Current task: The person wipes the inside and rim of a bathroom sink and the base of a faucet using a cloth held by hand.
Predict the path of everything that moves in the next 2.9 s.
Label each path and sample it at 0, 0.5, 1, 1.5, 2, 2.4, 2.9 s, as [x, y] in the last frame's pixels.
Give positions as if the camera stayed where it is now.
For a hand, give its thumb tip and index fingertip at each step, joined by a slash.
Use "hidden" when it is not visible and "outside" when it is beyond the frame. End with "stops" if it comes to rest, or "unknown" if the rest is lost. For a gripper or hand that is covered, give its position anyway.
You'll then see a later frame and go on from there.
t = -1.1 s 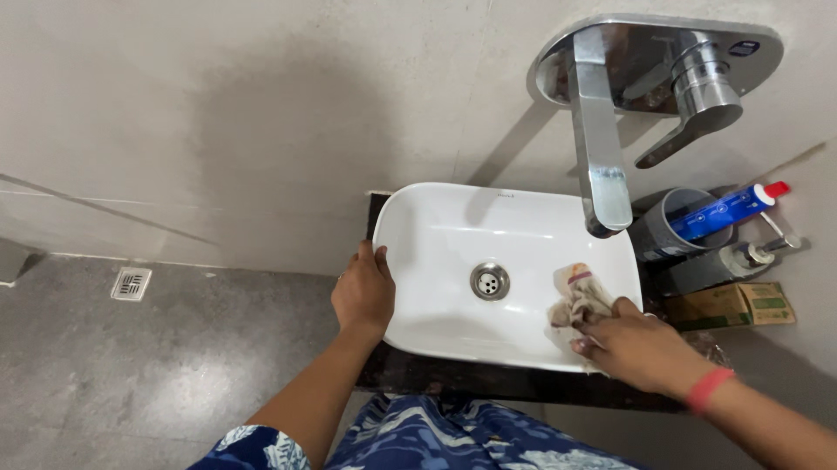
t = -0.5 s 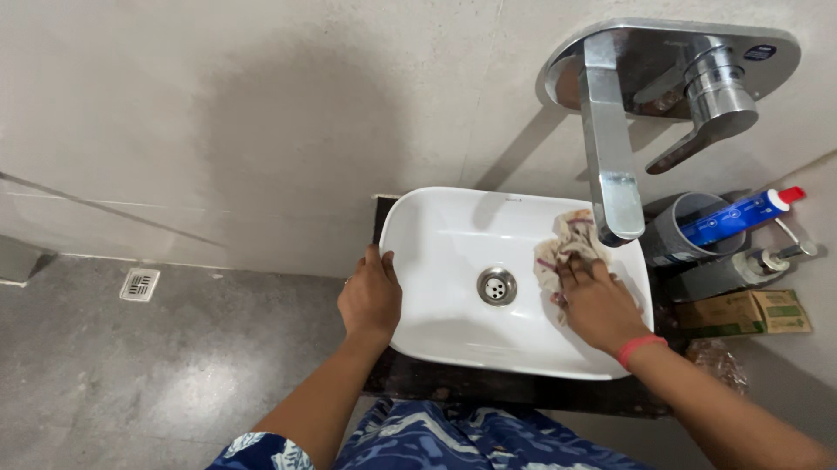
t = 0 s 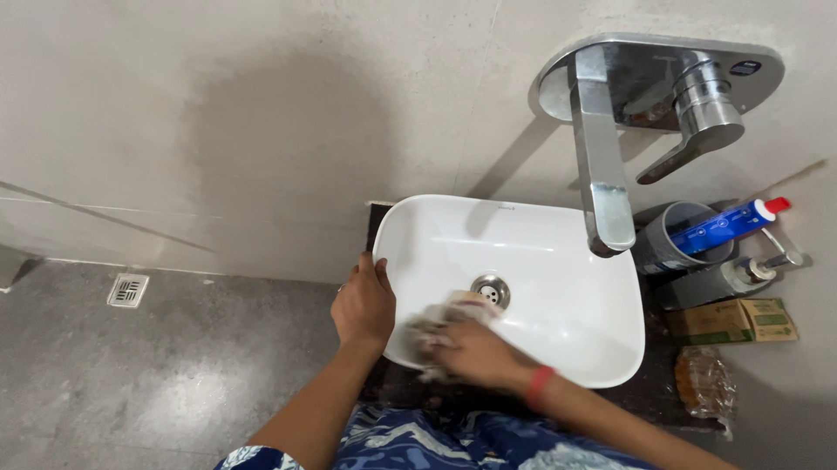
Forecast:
beige patterned cloth: [445, 326] [560, 329] [441, 314] [560, 288] [423, 246] [559, 251] [485, 323]
right hand: [427, 347]/[415, 327] [560, 364]/[570, 356] [418, 352]/[424, 348] [558, 321]/[567, 299] [454, 288]/[429, 269] [579, 288]/[558, 264] [436, 339]/[443, 343]

